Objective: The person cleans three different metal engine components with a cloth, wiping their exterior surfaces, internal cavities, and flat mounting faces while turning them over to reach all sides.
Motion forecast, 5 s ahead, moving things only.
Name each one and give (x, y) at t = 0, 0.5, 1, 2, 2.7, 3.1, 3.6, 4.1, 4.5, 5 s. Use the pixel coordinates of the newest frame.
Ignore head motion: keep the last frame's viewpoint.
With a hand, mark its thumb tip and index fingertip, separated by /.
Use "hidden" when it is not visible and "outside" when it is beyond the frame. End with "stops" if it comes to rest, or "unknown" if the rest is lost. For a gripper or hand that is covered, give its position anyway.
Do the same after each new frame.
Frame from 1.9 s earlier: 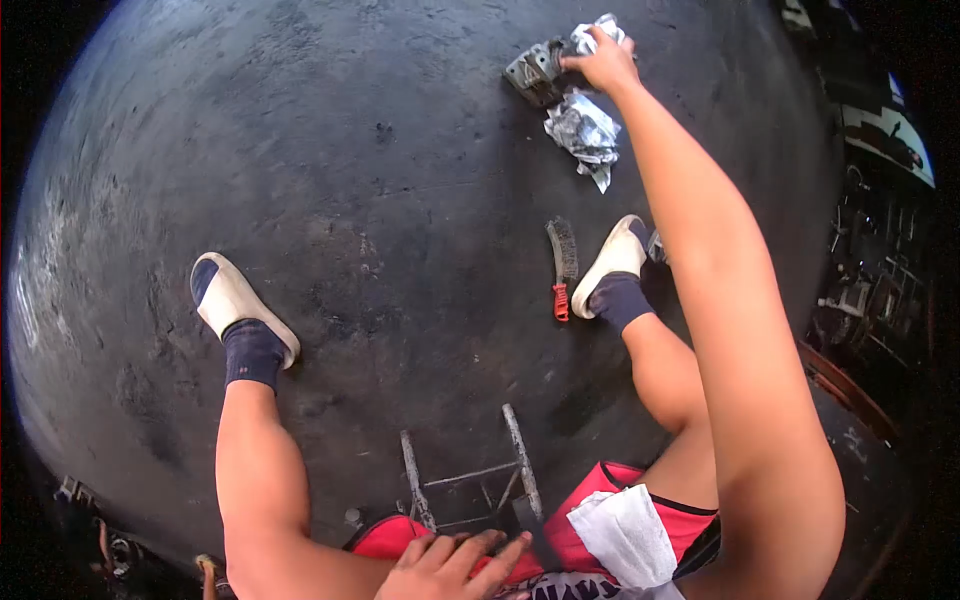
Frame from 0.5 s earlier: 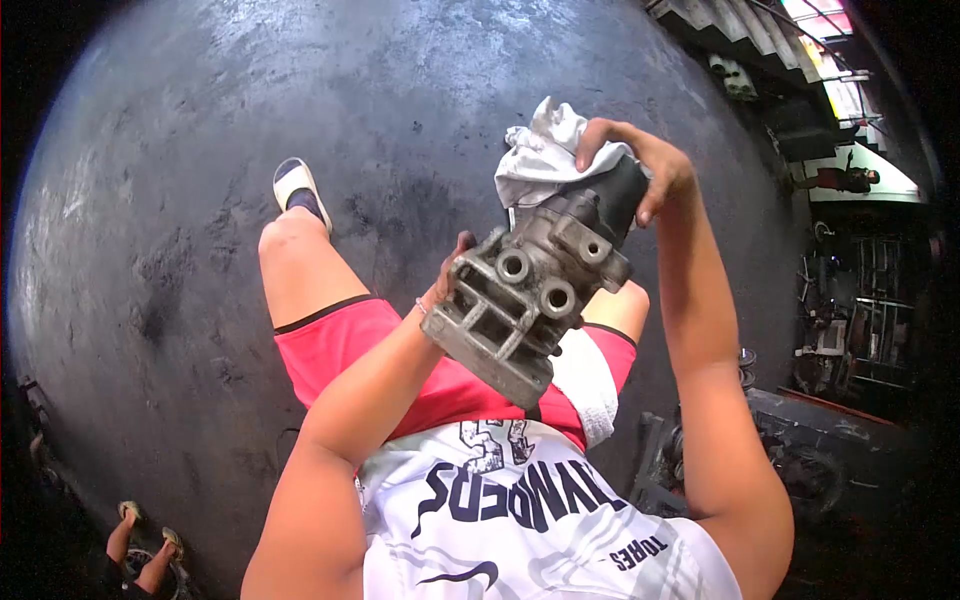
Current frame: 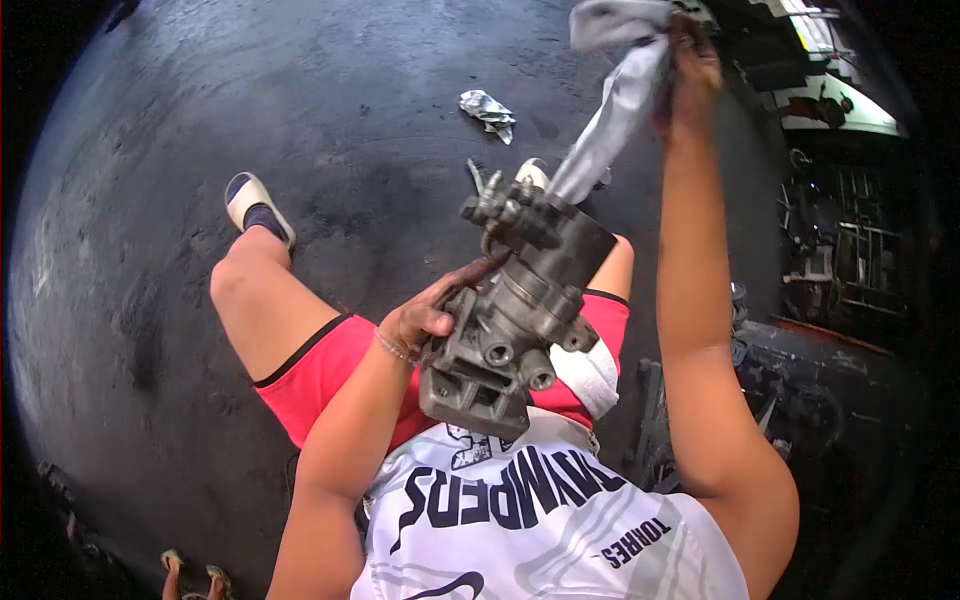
grey metal valve body with square flange: (513, 307) (509, 259) (503, 221) (520, 260) (525, 271) (529, 292) (548, 277) (541, 302) (563, 306) (553, 291)
white wiping cloth: (622, 82) (774, 81) (504, 58) (805, 194) (548, 123) (594, 196) (565, 98) (507, 213) (509, 214) (476, 177)
left hand: (444, 327)/(509, 259) (458, 274)/(494, 220) (482, 239)/(483, 178) (448, 270)/(512, 222) (466, 280)/(522, 224) (474, 306)/(538, 244) (522, 312)/(537, 226) (540, 298)/(547, 233) (539, 319)/(559, 259) (501, 307)/(554, 239)

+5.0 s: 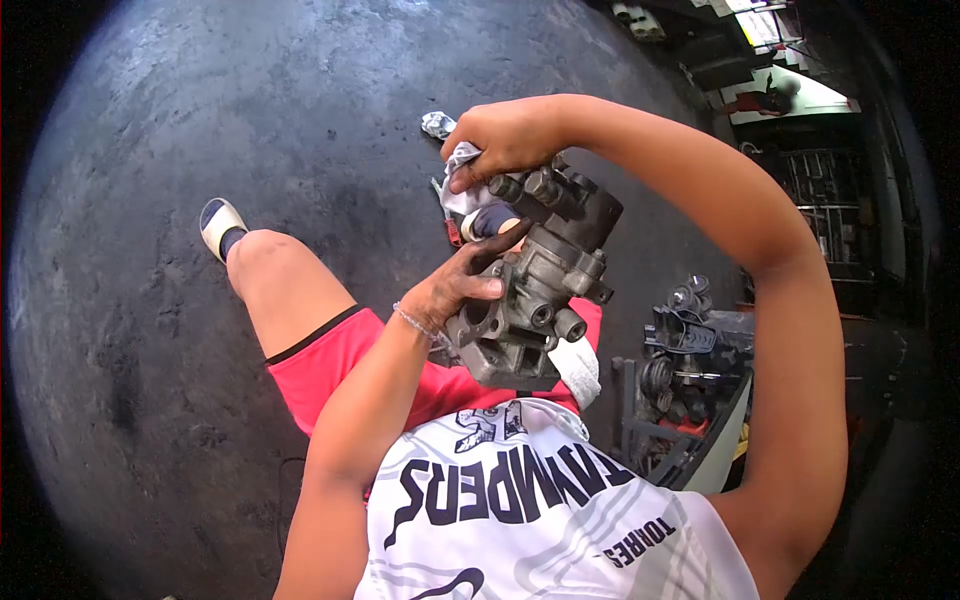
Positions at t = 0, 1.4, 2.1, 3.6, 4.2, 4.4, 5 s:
grey metal valve body with square flange: (537, 277) (496, 258) (506, 256) (495, 274) (510, 258) (506, 256) (462, 273)
white wiping cloth: (462, 180) (483, 164) (507, 170) (495, 200) (546, 194) (531, 170) (519, 174)
left hand: (494, 291)/(531, 235) (498, 254)/(472, 198) (501, 262)/(485, 198) (494, 270)/(486, 217) (496, 274)/(487, 208) (489, 267)/(486, 209) (416, 275)/(466, 253)
right hand: (453, 192)/(472, 179) (518, 179)/(482, 146) (543, 172)/(540, 159) (514, 238)/(498, 217) (557, 233)/(554, 215) (544, 188)/(545, 170) (544, 197)/(532, 180)

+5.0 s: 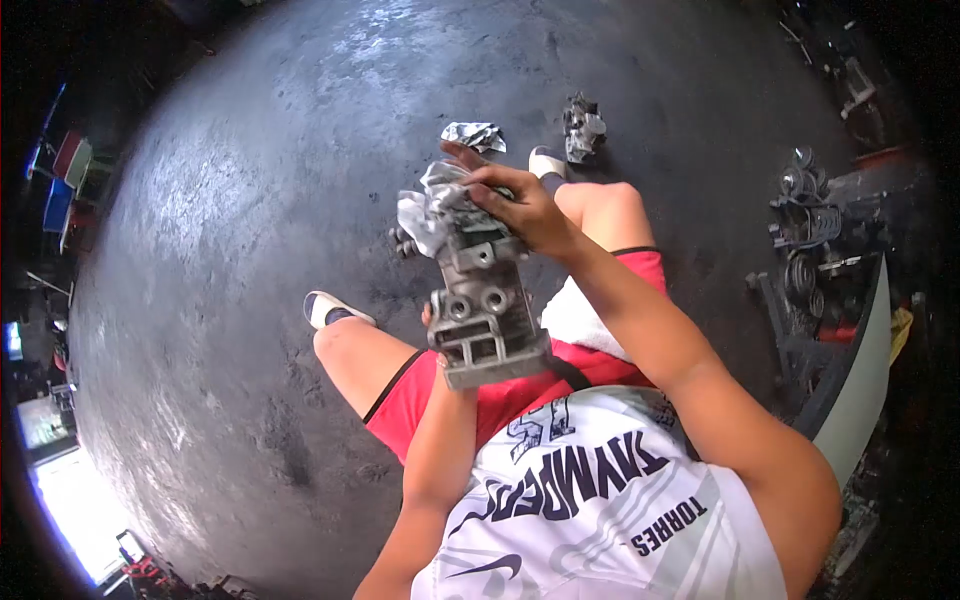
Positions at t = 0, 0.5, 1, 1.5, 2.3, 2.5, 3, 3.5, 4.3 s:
grey metal valve body with square flange: (480, 292) (481, 301) (453, 309) (459, 288) (500, 330) (517, 337) (466, 313) (448, 296) (440, 280)
white wiping cloth: (439, 204) (447, 180) (452, 206) (453, 188) (449, 257) (448, 274) (491, 238) (558, 185) (460, 197)
left hand: (431, 317)/(483, 269) (419, 318)/(491, 276) (416, 299)/(481, 276) (430, 298)/(478, 261) (452, 303)/(424, 258) (468, 316)/(453, 259) (475, 365)/(444, 320) (483, 357)/(445, 302) (482, 329)/(447, 286)
right hand: (476, 208)/(459, 197) (471, 173)/(459, 165) (481, 233)/(461, 212) (462, 213)/(434, 202) (465, 252)/(446, 261) (468, 265)/(446, 278) (487, 287)/(453, 316) (547, 196)/(541, 176) (459, 215)/(460, 201)

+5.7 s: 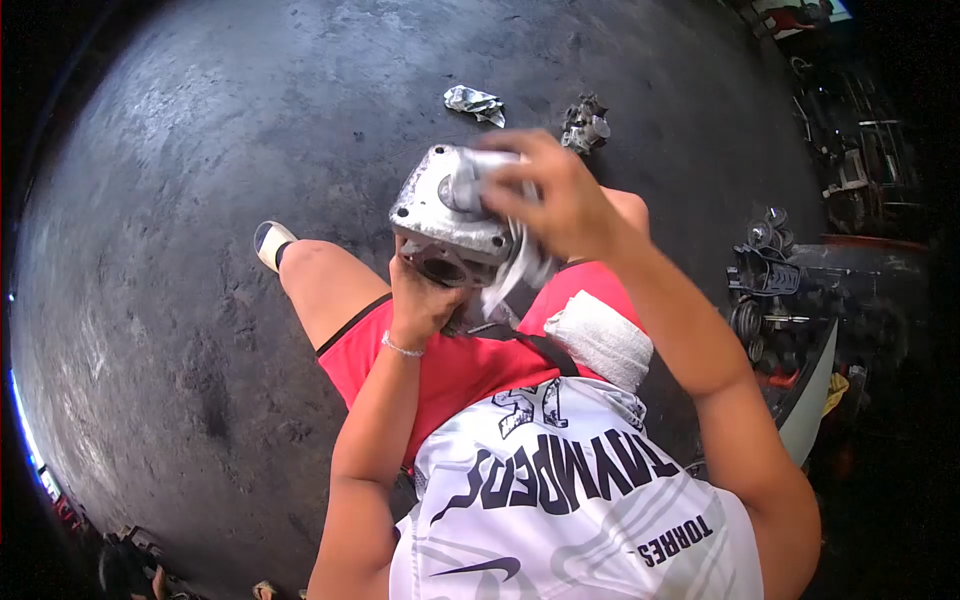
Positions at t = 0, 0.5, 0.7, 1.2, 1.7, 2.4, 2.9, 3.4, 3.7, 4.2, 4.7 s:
grey metal valve body with square flange: (450, 222) (452, 250) (459, 225) (450, 220) (407, 224) (429, 228) (432, 239) (419, 242) (434, 247) (439, 242) (443, 250)
white wiping cloth: (495, 210) (408, 178) (498, 202) (458, 218) (394, 160) (420, 166) (366, 169) (414, 167) (438, 173) (560, 104) (447, 182)
left hand: (481, 284)/(443, 228) (495, 279)/(447, 215) (489, 278)/(438, 214) (475, 277)/(429, 224) (456, 275)/(410, 225) (462, 274)/(402, 220) (462, 237)/(407, 202) (410, 225)/(427, 199) (407, 222)/(439, 205) (407, 219)/(451, 201) (406, 223)/(450, 206)
right hand: (487, 199)/(483, 187) (430, 221)/(410, 194) (431, 183)/(424, 163) (424, 123)/(445, 132) (435, 181)/(436, 161) (450, 196)/(449, 188) (398, 216)/(392, 176) (441, 201)/(435, 180) (464, 180)/(463, 166) (610, 71)/(600, 57) (476, 203)/(470, 190)

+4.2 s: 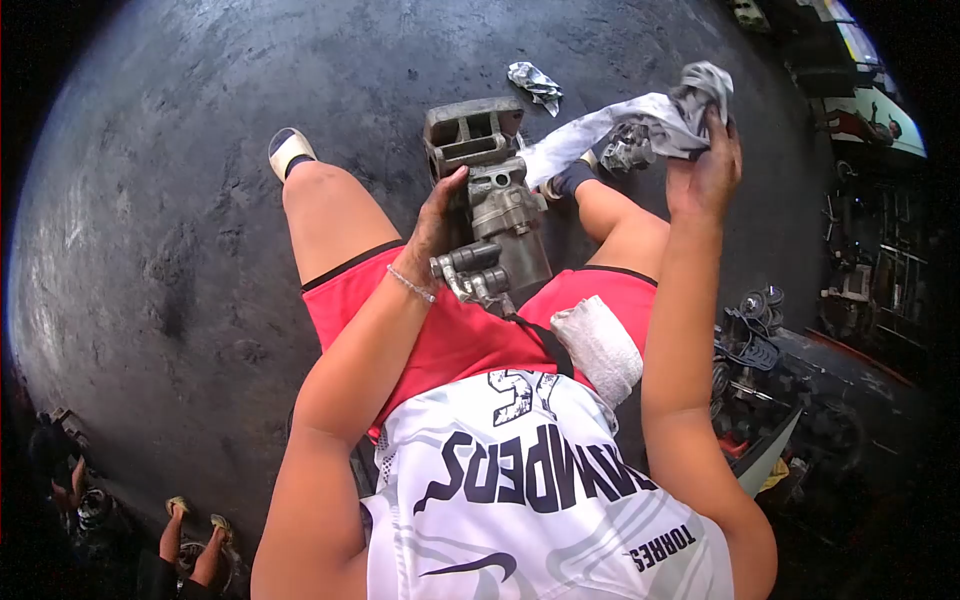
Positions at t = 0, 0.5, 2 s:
grey metal valve body with square flange: (486, 202) (489, 212) (478, 183)
white wiping cloth: (653, 120) (534, 145) (515, 148)
left hand: (464, 167)/(510, 166) (463, 170)/(510, 170) (455, 158)/(484, 148)
right hand: (712, 112)/(705, 96) (557, 177)/(551, 162) (532, 169)/(535, 175)

